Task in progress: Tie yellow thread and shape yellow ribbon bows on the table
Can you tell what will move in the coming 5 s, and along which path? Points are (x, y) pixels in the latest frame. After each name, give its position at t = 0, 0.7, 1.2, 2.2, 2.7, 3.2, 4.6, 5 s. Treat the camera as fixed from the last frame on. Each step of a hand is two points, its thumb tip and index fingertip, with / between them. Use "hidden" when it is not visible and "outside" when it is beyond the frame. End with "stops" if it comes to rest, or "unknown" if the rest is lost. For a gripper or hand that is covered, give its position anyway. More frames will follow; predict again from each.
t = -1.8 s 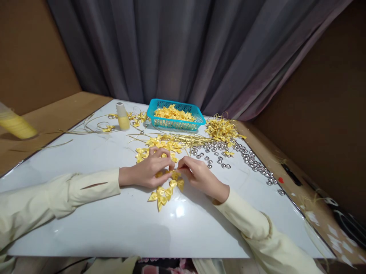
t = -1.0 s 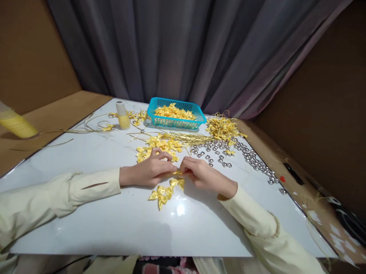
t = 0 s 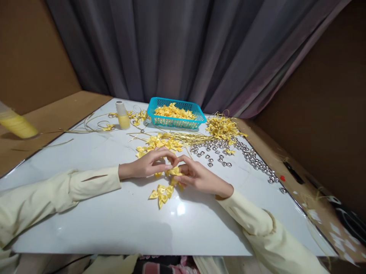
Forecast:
left hand: (171, 166)/(176, 164) (172, 169)/(176, 168) (173, 169)/(176, 167) (174, 174)/(173, 175) (173, 173)/(173, 175) (173, 171)/(170, 174) (173, 167)/(169, 172) (174, 174)/(170, 175)
right hand: (174, 177)/(173, 171) (176, 171)/(183, 169) (176, 173)/(185, 171) (179, 172)/(184, 172) (179, 175)/(185, 177) (176, 182)/(186, 177) (180, 173)/(184, 175) (180, 176)/(185, 179)

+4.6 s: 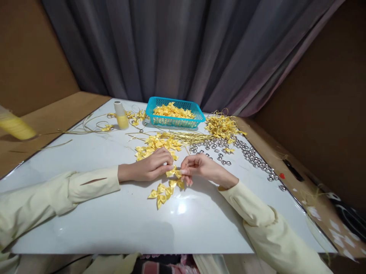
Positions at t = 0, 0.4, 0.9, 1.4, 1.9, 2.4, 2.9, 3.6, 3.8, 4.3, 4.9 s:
yellow ribbon bow: hidden hidden hidden (171, 155) (173, 161) (173, 164) (174, 164) (173, 168) (172, 168) (173, 170) (174, 172)
left hand: (172, 167)/(168, 172) (173, 173)/(169, 174) (172, 165)/(169, 171) (168, 151)/(169, 159) (170, 160)/(174, 158) (169, 162)/(169, 163) (174, 160)/(169, 163) (172, 160)/(168, 164) (172, 160)/(168, 165) (171, 163)/(165, 169) (170, 164)/(167, 170)
right hand: (179, 173)/(183, 174) (179, 175)/(185, 178) (178, 172)/(183, 174) (176, 157)/(177, 158) (179, 160)/(179, 162) (177, 161)/(179, 164) (180, 160)/(183, 164) (177, 167)/(181, 165) (175, 169)/(180, 166) (177, 170)/(184, 169) (179, 174)/(186, 171)

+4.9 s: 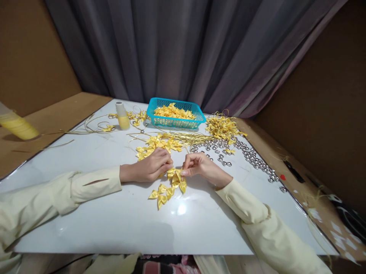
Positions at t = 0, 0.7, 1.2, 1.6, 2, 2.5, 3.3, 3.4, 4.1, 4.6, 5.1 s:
yellow ribbon bow: hidden (176, 147) (178, 150) (175, 157) (173, 158) (172, 160) (175, 162) (175, 162) (174, 168) stops
left hand: (171, 165)/(167, 170) (173, 159)/(171, 164) (171, 154)/(174, 149) (173, 158)/(178, 152) (174, 158)/(174, 154) (173, 155)/(174, 152) (174, 162)/(173, 159) (174, 162)/(173, 159) (172, 165)/(172, 163) (174, 168)/(173, 165) (173, 167)/(172, 166)
right hand: (179, 174)/(187, 172) (183, 157)/(177, 155) (185, 154)/(181, 152) (180, 160)/(179, 153) (176, 161)/(179, 157) (181, 160)/(176, 161) (181, 162)/(178, 160) (182, 162)/(178, 160) (179, 167)/(182, 166) (179, 168)/(182, 170) (179, 168)/(182, 170)

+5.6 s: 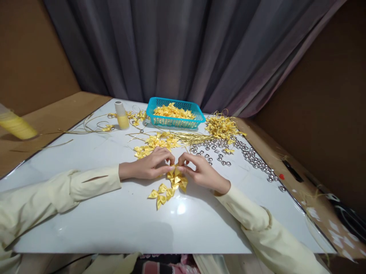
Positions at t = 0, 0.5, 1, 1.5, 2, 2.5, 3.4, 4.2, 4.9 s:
yellow ribbon bow: hidden hidden hidden hidden hidden hidden (167, 152) (173, 157) (174, 166)
left hand: (173, 168)/(171, 168) (172, 166)/(168, 170) (173, 160)/(168, 166) (174, 164)/(168, 169) (173, 167)/(167, 171) (172, 156)/(170, 166) (162, 153)/(169, 149) (175, 158)/(172, 153) (170, 165)/(173, 166)
right hand: (178, 167)/(181, 170) (178, 167)/(184, 168) (177, 168)/(184, 167) (177, 172)/(185, 170) (179, 173)/(185, 171) (177, 166)/(184, 166) (181, 158)/(183, 161) (174, 165)/(174, 159) (179, 166)/(179, 166)

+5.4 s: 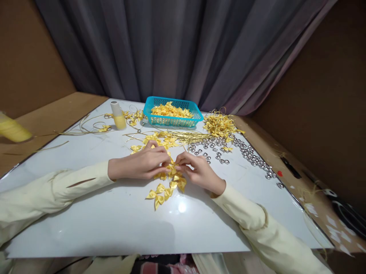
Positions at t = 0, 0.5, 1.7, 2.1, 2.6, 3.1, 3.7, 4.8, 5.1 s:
yellow ribbon bow: (172, 167) (173, 168) (174, 173) (173, 175) (173, 164) (174, 161) stops
yellow ribbon bow: hidden hidden hidden hidden hidden hidden (159, 146) (170, 174) (170, 174)
left hand: (169, 167)/(165, 170) (170, 169)/(167, 172) (172, 169)/(167, 171) (172, 171)/(166, 173) (171, 166)/(165, 168) (162, 154)/(165, 148) (163, 142)/(161, 145) (169, 168)/(169, 171) (168, 166)/(169, 173)
right hand: (176, 167)/(177, 167) (179, 168)/(179, 169) (176, 172)/(185, 172) (176, 174)/(185, 174) (182, 161)/(190, 164) (184, 152)/(191, 156) (184, 148)/(188, 154) (175, 175)/(178, 174) (177, 177)/(177, 174)

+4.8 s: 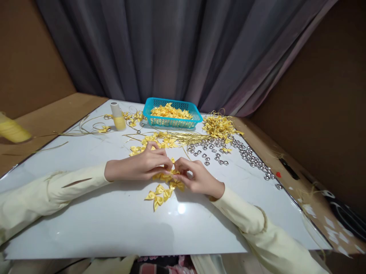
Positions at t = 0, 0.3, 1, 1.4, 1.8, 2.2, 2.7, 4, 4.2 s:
yellow ribbon bow: (169, 174) (169, 174) (174, 174) (171, 174) (172, 175) (173, 176) (174, 180) (165, 172) (165, 172)
left hand: (168, 169)/(168, 172) (167, 167)/(168, 174) (167, 175)/(167, 179) (169, 173)/(166, 176) (170, 178)/(165, 179) (169, 176)/(164, 179) (171, 178)/(164, 179) (166, 152)/(162, 167) (164, 145)/(163, 158)
right hand: (174, 176)/(177, 174) (177, 177)/(176, 175) (178, 175)/(180, 176) (174, 178)/(182, 177) (174, 178)/(180, 178) (175, 180)/(185, 176) (175, 184)/(184, 179) (173, 147)/(171, 150) (174, 144)/(173, 149)

